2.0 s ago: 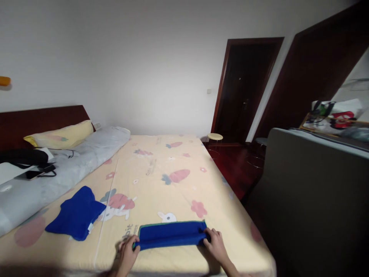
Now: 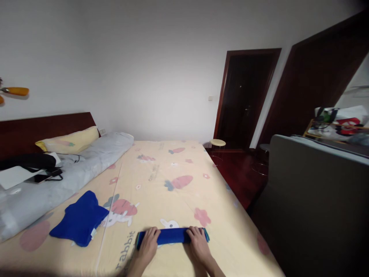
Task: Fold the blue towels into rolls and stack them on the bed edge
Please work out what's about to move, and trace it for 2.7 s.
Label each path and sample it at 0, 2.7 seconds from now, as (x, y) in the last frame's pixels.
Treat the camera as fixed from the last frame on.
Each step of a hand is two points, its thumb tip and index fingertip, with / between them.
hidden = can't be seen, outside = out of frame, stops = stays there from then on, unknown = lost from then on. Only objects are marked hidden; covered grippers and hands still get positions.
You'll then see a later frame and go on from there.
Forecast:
blue towel with green edging: (172, 235) (233, 178)
left hand: (151, 241)/(160, 231) (172, 270)/(175, 253)
right hand: (191, 238)/(185, 231) (242, 179)/(237, 176)

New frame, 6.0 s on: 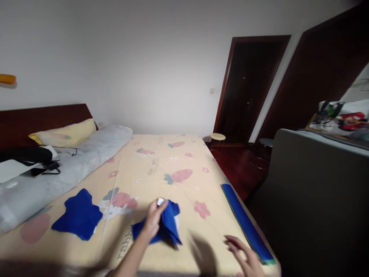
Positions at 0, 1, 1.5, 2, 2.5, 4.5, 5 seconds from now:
blue towel with white tag: (161, 225) (195, 246) (187, 242) (185, 241) (190, 252) (176, 225) (177, 225)
left hand: (166, 201)/(164, 203) (144, 217)/(143, 218) (119, 207)/(119, 205) (107, 211)/(106, 207) (100, 214)/(101, 212) (128, 239)/(125, 221) (174, 243)/(174, 227)

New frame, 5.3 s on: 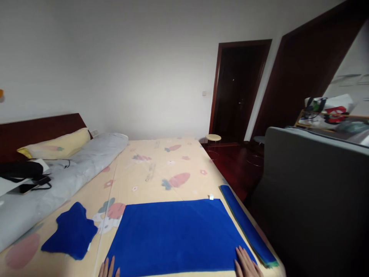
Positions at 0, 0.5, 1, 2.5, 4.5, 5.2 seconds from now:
blue towel with white tag: (175, 233) (175, 234) (176, 233) (175, 221) (177, 226) (177, 226)

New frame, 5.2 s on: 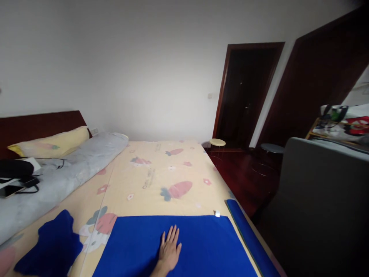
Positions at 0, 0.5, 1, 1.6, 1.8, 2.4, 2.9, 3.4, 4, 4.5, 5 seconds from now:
blue towel with white tag: (175, 249) (174, 249) (170, 237) (161, 222) (163, 224) (171, 216) (172, 213) (169, 207) (172, 188) (176, 243) (176, 248)
left hand: (178, 245)/(179, 229) (175, 218)/(177, 217) (160, 190)/(160, 195) (111, 188)/(110, 186) (108, 198)/(112, 189) (119, 198)/(120, 195) (126, 196)/(125, 191) (134, 185)/(129, 186) (135, 200)/(138, 199) outside outside

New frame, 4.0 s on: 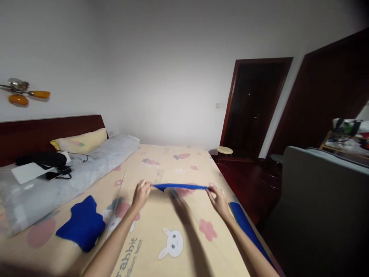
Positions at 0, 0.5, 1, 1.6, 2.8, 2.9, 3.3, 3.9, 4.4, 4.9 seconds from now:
blue towel with white tag: (179, 187) (181, 240) (181, 245) stops
left hand: (151, 189)/(154, 189) outside outside/(161, 260) (162, 266)/(163, 248) (175, 267)/(177, 249) (171, 268)/(171, 249) (171, 261)/(175, 244) (172, 247)/(177, 233) (164, 230)/(166, 217) (170, 217)/(169, 208)

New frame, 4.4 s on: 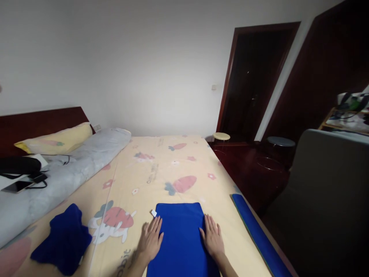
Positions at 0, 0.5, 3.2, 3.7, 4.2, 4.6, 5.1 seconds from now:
left hand: (161, 234)/(162, 220) (167, 218)/(165, 207) unknown
right hand: (198, 230)/(203, 218) (188, 219)/(189, 209) (217, 271)/(213, 275) outside/(215, 271) outside/(210, 273) outside outside

